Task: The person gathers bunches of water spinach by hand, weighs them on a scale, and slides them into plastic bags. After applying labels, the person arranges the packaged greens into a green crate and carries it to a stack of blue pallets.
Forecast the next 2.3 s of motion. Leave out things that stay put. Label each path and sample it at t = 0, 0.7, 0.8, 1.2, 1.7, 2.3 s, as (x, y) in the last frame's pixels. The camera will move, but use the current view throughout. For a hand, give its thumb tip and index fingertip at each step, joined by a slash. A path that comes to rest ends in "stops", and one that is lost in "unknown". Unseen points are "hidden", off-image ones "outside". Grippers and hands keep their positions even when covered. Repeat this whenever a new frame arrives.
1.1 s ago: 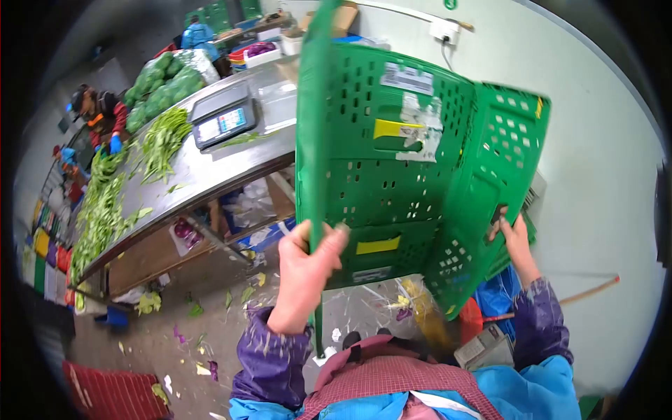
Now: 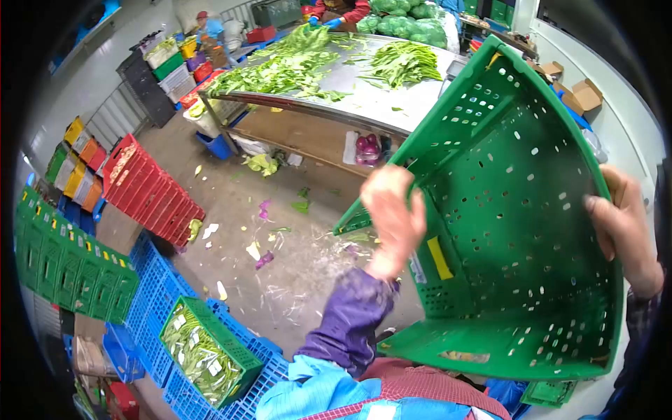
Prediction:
green plastic folding crate: (499, 226) (521, 279) (528, 281) (578, 237) (593, 220) (582, 190)
left hand: (413, 193)/(408, 173) (389, 252)/(398, 251) (408, 235)/(417, 233) (545, 127)/(550, 129) (532, 153)/(537, 150) (448, 144)/(447, 141)
right hand: (590, 198)/(590, 202) (643, 271)/(640, 272) (642, 291)/(639, 291) (635, 327)/(633, 321) (621, 265)/(618, 270) (632, 222)/(637, 236)

